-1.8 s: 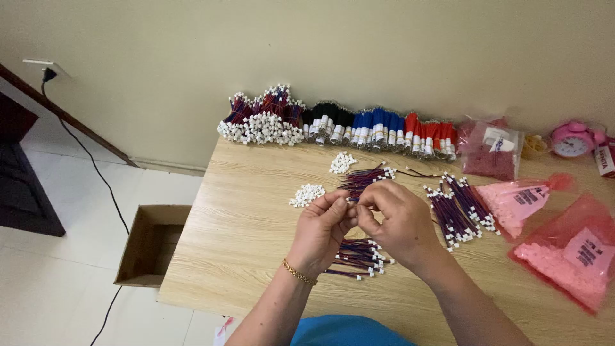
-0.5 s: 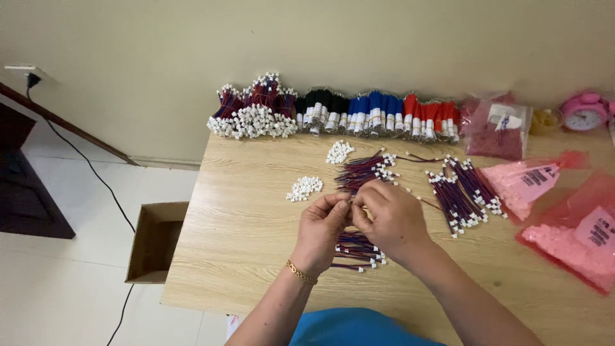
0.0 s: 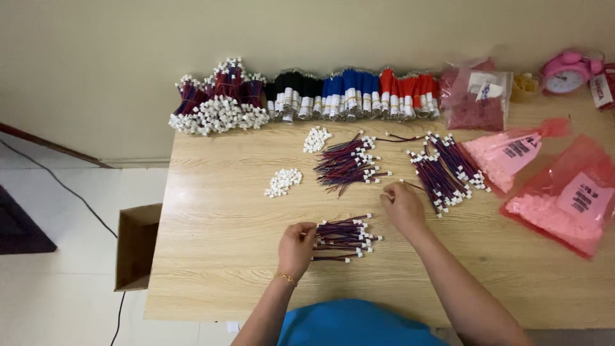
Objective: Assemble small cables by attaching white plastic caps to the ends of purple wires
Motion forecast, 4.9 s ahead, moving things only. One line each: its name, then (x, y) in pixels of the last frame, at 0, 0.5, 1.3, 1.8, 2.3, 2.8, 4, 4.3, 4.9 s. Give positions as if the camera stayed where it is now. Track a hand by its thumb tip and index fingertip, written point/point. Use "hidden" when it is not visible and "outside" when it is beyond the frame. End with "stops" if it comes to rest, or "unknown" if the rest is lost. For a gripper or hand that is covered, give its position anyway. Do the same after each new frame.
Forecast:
purple wire cable with white caps: hidden hidden (355, 164) (349, 198) (330, 209) (329, 203) (348, 208) (342, 206) (326, 214)
left hand: (318, 231)/(318, 227) (311, 234)/(314, 229) (321, 189)/(318, 169) (330, 203)/(336, 204) (328, 214)/(330, 215) (319, 205)/(324, 202) (288, 196)/(288, 194) (287, 198)/(286, 198) (305, 196)/(311, 185)
right hand: (382, 197)/(386, 189) (370, 165)/(374, 159) (376, 162)/(374, 149) (367, 194)/(365, 176) (337, 211)/(335, 207) (341, 207)/(337, 208) (348, 211)/(349, 214) (342, 211)/(341, 213) (325, 210)/(328, 213)

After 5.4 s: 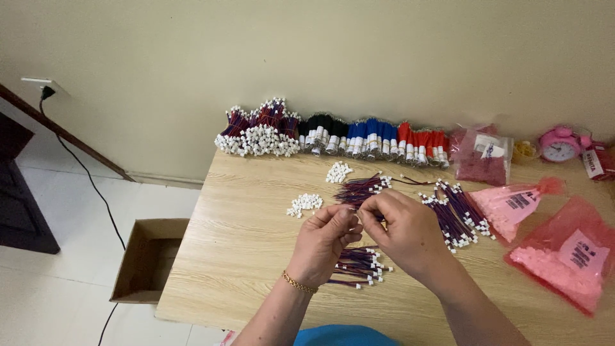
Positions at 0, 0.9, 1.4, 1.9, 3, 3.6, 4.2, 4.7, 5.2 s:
purple wire cable with white caps: (359, 215) (360, 218) (361, 216) (360, 214) (357, 212) (353, 209) (356, 210) (352, 243) (356, 245)
left hand: (345, 212)/(350, 210) (349, 208)/(352, 212) (349, 207)/(352, 207) (342, 205)/(350, 202) (347, 211)/(352, 208) (340, 200)/(346, 198) (343, 203)/(349, 200) (336, 238)/(336, 237) (331, 253)/(329, 247)
right hand: (362, 212)/(366, 214) (363, 217)/(366, 219) (366, 211)/(364, 216) (365, 213)/(366, 217) (359, 216)/(363, 224) (358, 211)/(356, 217) (361, 210)/(362, 215) (367, 240)/(366, 233) (379, 217)/(381, 207)

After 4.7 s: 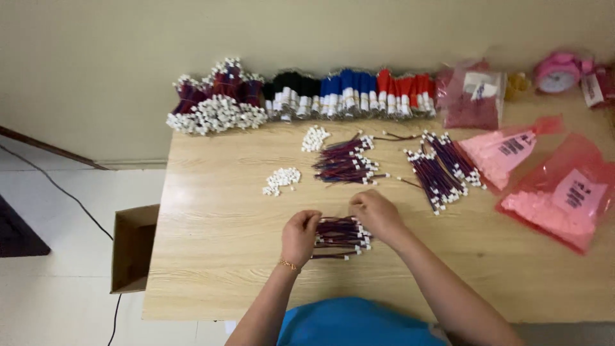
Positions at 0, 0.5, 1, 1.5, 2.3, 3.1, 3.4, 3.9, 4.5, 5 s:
purple wire cable with white caps: hidden hidden (351, 169) (351, 197) (332, 202) (333, 204) (329, 200) (330, 205) (327, 201) (326, 198)
left hand: (319, 216)/(320, 214) (316, 229)/(315, 222) (315, 195)/(311, 177) (330, 209)/(337, 208) (318, 213)/(324, 206) (323, 202)/(324, 200) (319, 200)/(323, 202) (320, 199)/(322, 201) (315, 198)/(319, 200) (316, 194)/(322, 196)
right hand: (352, 213)/(350, 206) (364, 183)/(365, 172) (378, 167)/(372, 157) (376, 196)/(371, 185) (346, 204)/(342, 207) (341, 206)/(336, 211) (338, 204)/(333, 210) (335, 210)/(331, 207) (339, 202)/(334, 196) (332, 203)/(326, 203)

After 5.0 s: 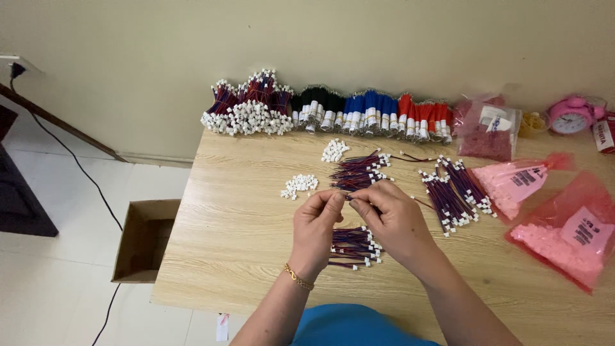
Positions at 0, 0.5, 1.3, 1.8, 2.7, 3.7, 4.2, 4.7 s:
purple wire cable with white caps: (349, 197) (347, 197) (350, 209) (362, 207) (357, 203) (359, 210) (356, 207) (353, 203)
small white plastic cap: hidden hidden hidden hidden (337, 194) (347, 206) (351, 208) (347, 199)
left hand: (340, 193)/(345, 196) (335, 194)/(344, 193) (341, 206)/(345, 206) (292, 209)/(287, 206) (336, 199)/(335, 192) (343, 210)/(347, 201) (347, 210)/(352, 204) (343, 199)/(346, 191)
right hand: (355, 201)/(350, 200) (356, 200)/(352, 200) (357, 213)/(357, 214) (361, 214)/(362, 216) (361, 201)/(360, 205) (364, 214)/(369, 222) (360, 211)/(364, 216) (355, 215)/(353, 212)

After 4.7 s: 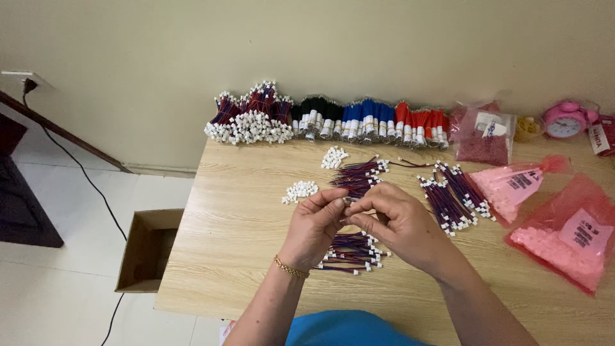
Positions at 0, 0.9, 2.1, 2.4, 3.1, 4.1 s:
purple wire cable with white caps: (351, 205) (355, 201) (358, 202) (352, 233) stops
left hand: (341, 201)/(345, 193) (348, 201)/(351, 194) (351, 207)/(355, 201) (324, 238)/(327, 234) (324, 233)/(326, 224) (330, 197)/(334, 199)
right hand: (352, 214)/(351, 212) (361, 199)/(365, 208) (363, 206)/(361, 210) (385, 215)/(387, 206) (379, 200)/(377, 203) (400, 184)/(410, 161)

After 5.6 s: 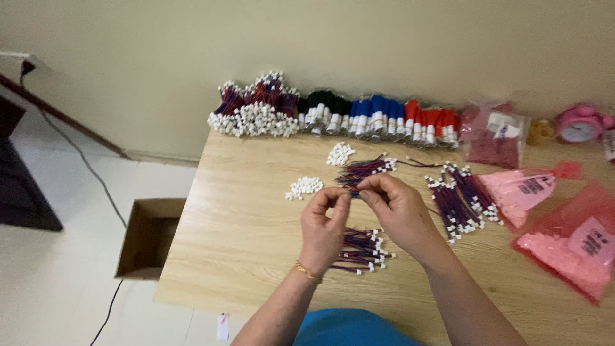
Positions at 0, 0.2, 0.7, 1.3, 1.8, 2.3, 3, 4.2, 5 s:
purple wire cable with white caps: (355, 193) (355, 206) (367, 205) (363, 189) (355, 189) (357, 192) (354, 188) (354, 189) (344, 226)
small white plastic cap: hidden hidden hidden hidden (341, 184) (349, 190) (347, 185) hidden (326, 223)
left hand: (345, 196)/(346, 195) (349, 204)/(349, 204) (300, 206)/(300, 199) (321, 181)/(323, 176) (335, 183)/(343, 177) (340, 186)/(349, 181) (341, 182)/(349, 179) (346, 184)/(353, 181) (327, 223)/(325, 216)
right hand: (365, 189)/(361, 188) (359, 207)/(357, 205) (369, 212)/(367, 212) (365, 189)/(364, 187) (363, 191)/(362, 192) (363, 194)/(364, 198) (357, 194)/(352, 189) (360, 185)/(363, 195) (384, 211)/(393, 204)

